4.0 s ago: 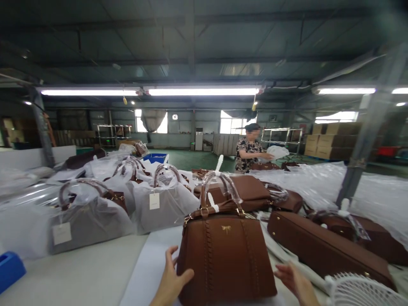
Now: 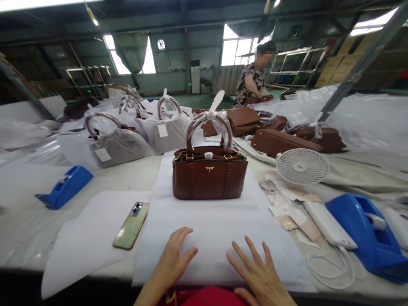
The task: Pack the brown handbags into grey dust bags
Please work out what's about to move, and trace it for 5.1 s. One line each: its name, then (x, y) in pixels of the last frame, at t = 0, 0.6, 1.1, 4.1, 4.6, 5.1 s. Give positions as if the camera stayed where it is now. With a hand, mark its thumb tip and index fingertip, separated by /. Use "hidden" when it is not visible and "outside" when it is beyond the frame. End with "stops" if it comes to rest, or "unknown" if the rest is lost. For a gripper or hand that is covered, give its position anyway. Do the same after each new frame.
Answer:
brown handbag with gold dragonfly: (209, 176) (209, 176) (209, 176) (219, 199) (220, 199) (214, 196)
translucent grey dust bag: (214, 225) (209, 226) (211, 206) hidden hidden (214, 193)
left hand: (192, 246)/(192, 229) (205, 272)/(201, 238) (187, 224)/(198, 214) (213, 189)/(210, 189) (216, 190)/(211, 184) (214, 190)/(215, 189)
right hand: (240, 281)/(227, 256) (232, 251)/(224, 241) (240, 206)/(230, 200) unknown

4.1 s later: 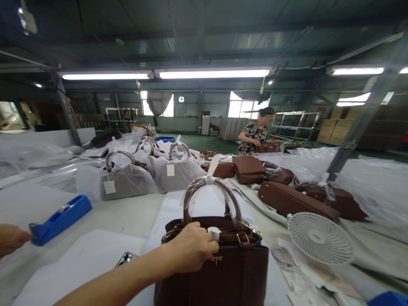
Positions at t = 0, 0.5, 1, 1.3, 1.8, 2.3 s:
brown handbag with gold dragonfly: (217, 270) (218, 271) (211, 266) (210, 259) (209, 258) (207, 255)
translucent grey dust bag: hidden hidden (213, 276) (207, 264) (208, 260) (202, 253)
left hand: (211, 255)/(208, 253) (214, 258)/(209, 249) (212, 257)/(213, 256) (211, 257)/(209, 255) (211, 261)/(211, 257) (180, 274)/(187, 238)

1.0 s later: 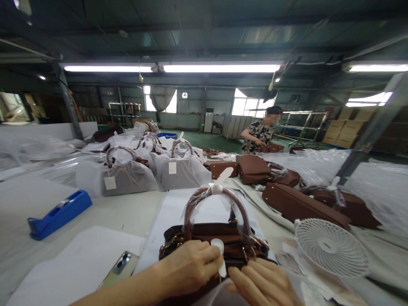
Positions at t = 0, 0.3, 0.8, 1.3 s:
brown handbag with gold dragonfly: (215, 276) (213, 268) (212, 266) (211, 264)
translucent grey dust bag: (220, 296) (213, 279) (213, 274) (207, 265)
left hand: (217, 269)/(218, 266) (215, 266)/(213, 264) (215, 271)/(215, 266) (182, 288)/(190, 247)
right hand: (232, 274)/(228, 275) (227, 257)/(223, 255) (225, 248)/(220, 245) (220, 235)/(222, 245)

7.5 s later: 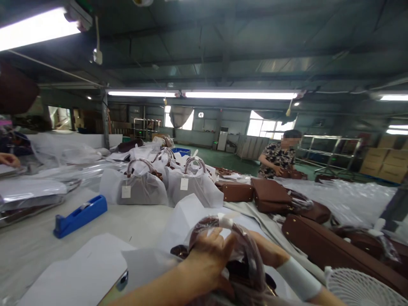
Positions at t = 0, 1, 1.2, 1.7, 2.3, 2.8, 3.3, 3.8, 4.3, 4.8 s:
brown handbag with gold dragonfly: (229, 281) (210, 303) (212, 304) (213, 302) outside (219, 305) outside outside stops
translucent grey dust bag: (191, 228) (210, 289) (212, 288) (211, 289) (216, 283) (221, 290) (221, 288) (225, 289) (226, 289) (222, 288)
left hand: (237, 300)/(234, 238) (218, 263)/(219, 261) (212, 273)/(210, 275) (209, 268)/(208, 273) (204, 276)/(211, 278) (215, 269)/(218, 275) (212, 288)/(221, 288) outside/(237, 300) outside outside
right hand: (231, 238)/(230, 244) (222, 293)/(216, 278) (226, 290)/(218, 277) (227, 246)/(219, 252) (238, 293)/(229, 289) (245, 276)/(235, 275) (241, 302)/(228, 289) outside outside outside/(230, 293)

